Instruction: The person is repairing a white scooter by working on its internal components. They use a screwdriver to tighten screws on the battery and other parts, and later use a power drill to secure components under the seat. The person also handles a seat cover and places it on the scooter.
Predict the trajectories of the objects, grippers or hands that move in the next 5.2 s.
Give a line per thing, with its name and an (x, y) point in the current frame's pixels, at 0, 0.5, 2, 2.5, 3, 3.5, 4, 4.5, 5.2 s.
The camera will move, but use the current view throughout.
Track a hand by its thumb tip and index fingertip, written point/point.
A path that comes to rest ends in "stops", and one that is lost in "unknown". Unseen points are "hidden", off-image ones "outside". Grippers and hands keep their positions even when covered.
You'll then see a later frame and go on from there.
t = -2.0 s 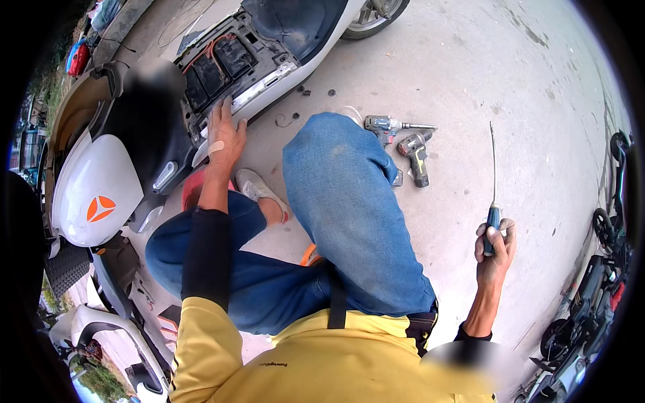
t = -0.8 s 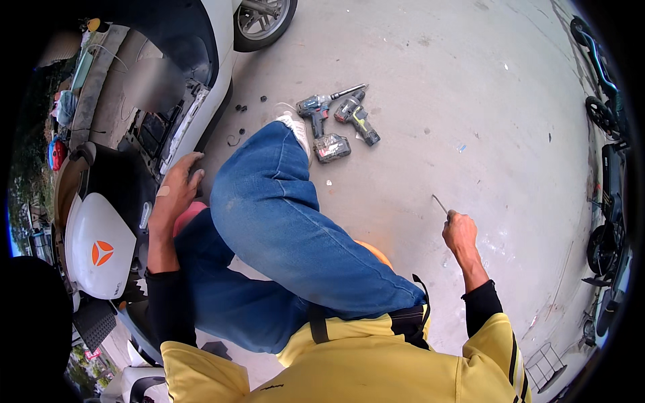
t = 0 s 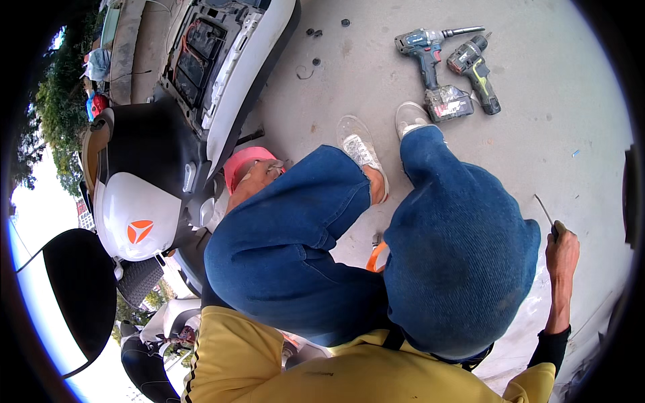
long screwdriver with blue handle: (554, 230) hidden hidden hidden hidden hidden (99, 62) (199, 8) (230, 23)
small metal screw: hidden hidden hidden hidden (335, 199) (237, 219) (125, 168) hidden hidden
left hand: (277, 172)/(274, 164) (270, 121)/(264, 114) (278, 123)/(271, 116) (300, 138)/(297, 137) (334, 200)/(334, 196) (231, 221)/(232, 213) (128, 175)/(127, 165) (196, 62)/(198, 58) (221, 46)/(223, 41)
right hand: (555, 237)/(557, 226) (554, 266)/(559, 260) (546, 263)/(552, 260) (559, 235)/(564, 229) (587, 229)/(585, 215) unknown

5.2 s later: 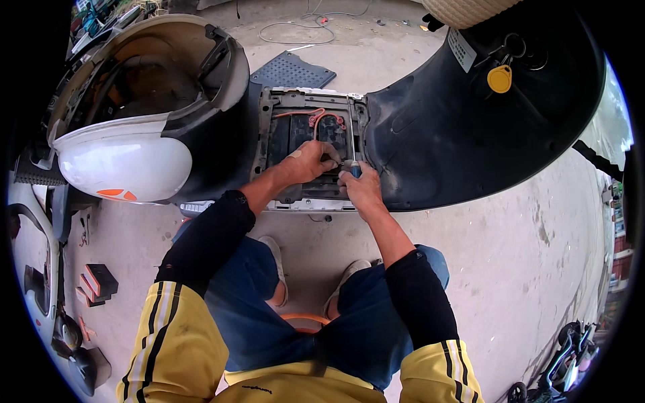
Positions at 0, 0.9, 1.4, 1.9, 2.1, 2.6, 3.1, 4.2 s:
long screwdriver with blue handle: (355, 166) (354, 164) (356, 166) (356, 166) (356, 166) (353, 165) (400, 146) (394, 140)
right hand: (343, 173)/(344, 169) (339, 174)/(345, 170) (339, 172)/(347, 169) (340, 171)/(349, 168) (340, 171)/(349, 169) (338, 172)/(348, 168) (394, 155)/(406, 143) (389, 138)/(412, 114)

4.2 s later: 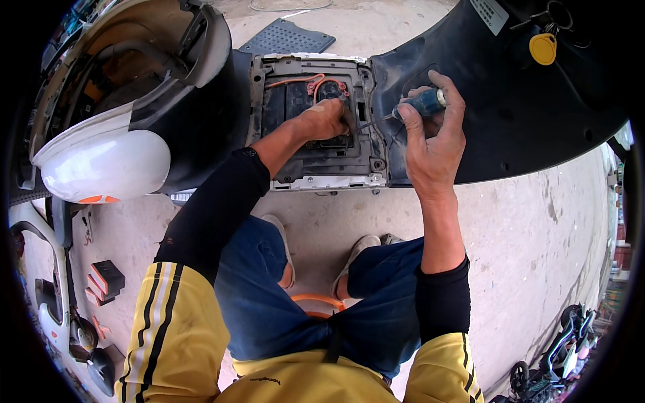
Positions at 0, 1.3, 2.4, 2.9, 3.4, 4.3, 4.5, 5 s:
long screwdriver with blue handle: (408, 109) (405, 103) (383, 69) (386, 74) (384, 71) (385, 72) (390, 75) (389, 79)
right hand: (401, 107)/(428, 79) (397, 100)/(424, 70) (368, 75)/(383, 30) (375, 76)/(383, 36) (370, 83)/(383, 39) (374, 77)/(383, 39) (379, 77)/(385, 38) (371, 84)/(383, 44)

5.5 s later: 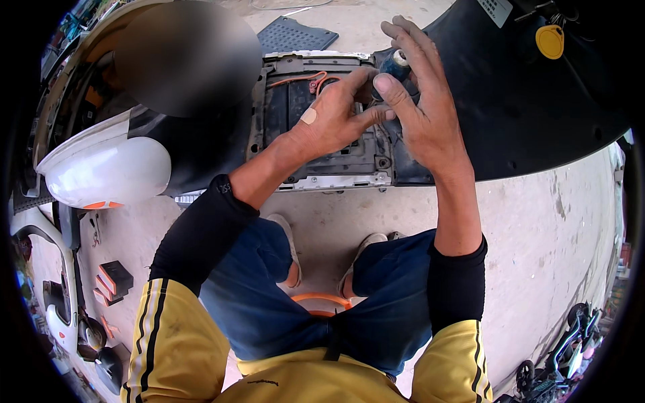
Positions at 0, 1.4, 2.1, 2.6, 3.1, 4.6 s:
long screwdriver with blue handle: (391, 73) (385, 75) (400, 79) (387, 127) (313, 143) (327, 140)
left hand: (392, 113)/(379, 87) (395, 113)/(386, 78) (390, 97)/(376, 76) (308, 202)/(303, 187) (277, 257)/(277, 242) (270, 268)/(274, 262)
right hand: (375, 78)/(388, 35) (386, 65)/(387, 35) (397, 61)/(407, 39) (372, 86)/(375, 72) (303, 145)/(311, 126) (309, 136)/(314, 133)

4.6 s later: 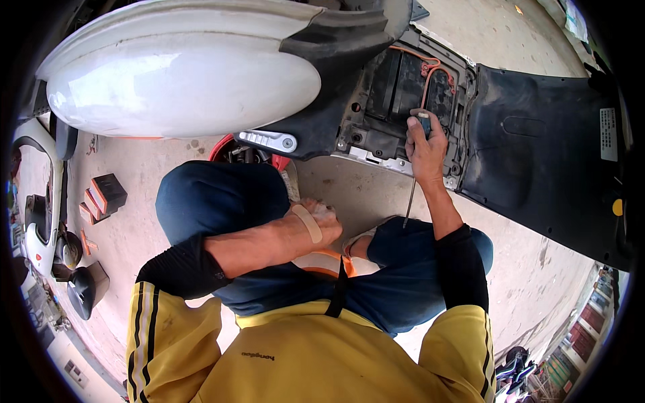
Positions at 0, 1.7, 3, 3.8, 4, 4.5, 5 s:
long screwdriver with blue handle: (423, 131) hidden (494, 365) (439, 118) (435, 102) (432, 99) (435, 91)
left hand: (320, 231)/(324, 225) (316, 222)/(315, 216) (355, 260)/(352, 253) unknown

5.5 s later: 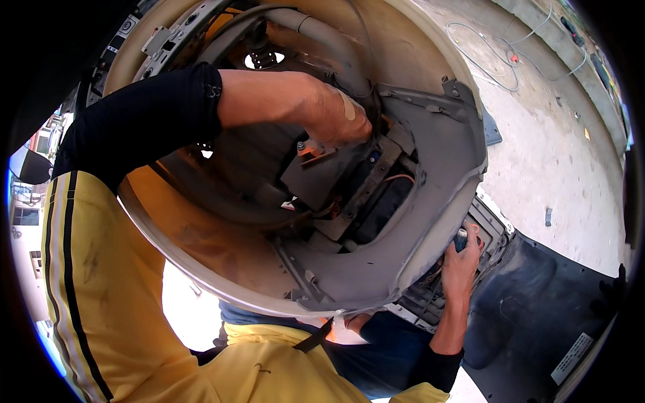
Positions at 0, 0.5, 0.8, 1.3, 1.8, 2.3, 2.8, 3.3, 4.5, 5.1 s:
long screwdriver with blue handle: (460, 242) (456, 241) (455, 240) (461, 244) (494, 290) (502, 294) (527, 294) (528, 299) (524, 248) (435, 280)
left hand: (331, 144)/(335, 135) (324, 187)/(333, 187) (369, 182)/(382, 182) (379, 195)/(380, 191) (386, 192)/(390, 190) (375, 198)/(379, 193) (377, 190)/(383, 187) (343, 216)/(346, 212) (205, 156)/(222, 149) (151, 195)/(172, 156)
right hand: (448, 233)/(456, 221) (444, 234)/(449, 224) (442, 233)/(449, 222) (451, 236)/(461, 219) (536, 266)/(530, 259) (548, 274)/(543, 264) (567, 296)/(562, 280) (566, 298)/(560, 283) (534, 291)/(534, 275) (420, 325)/(463, 285)

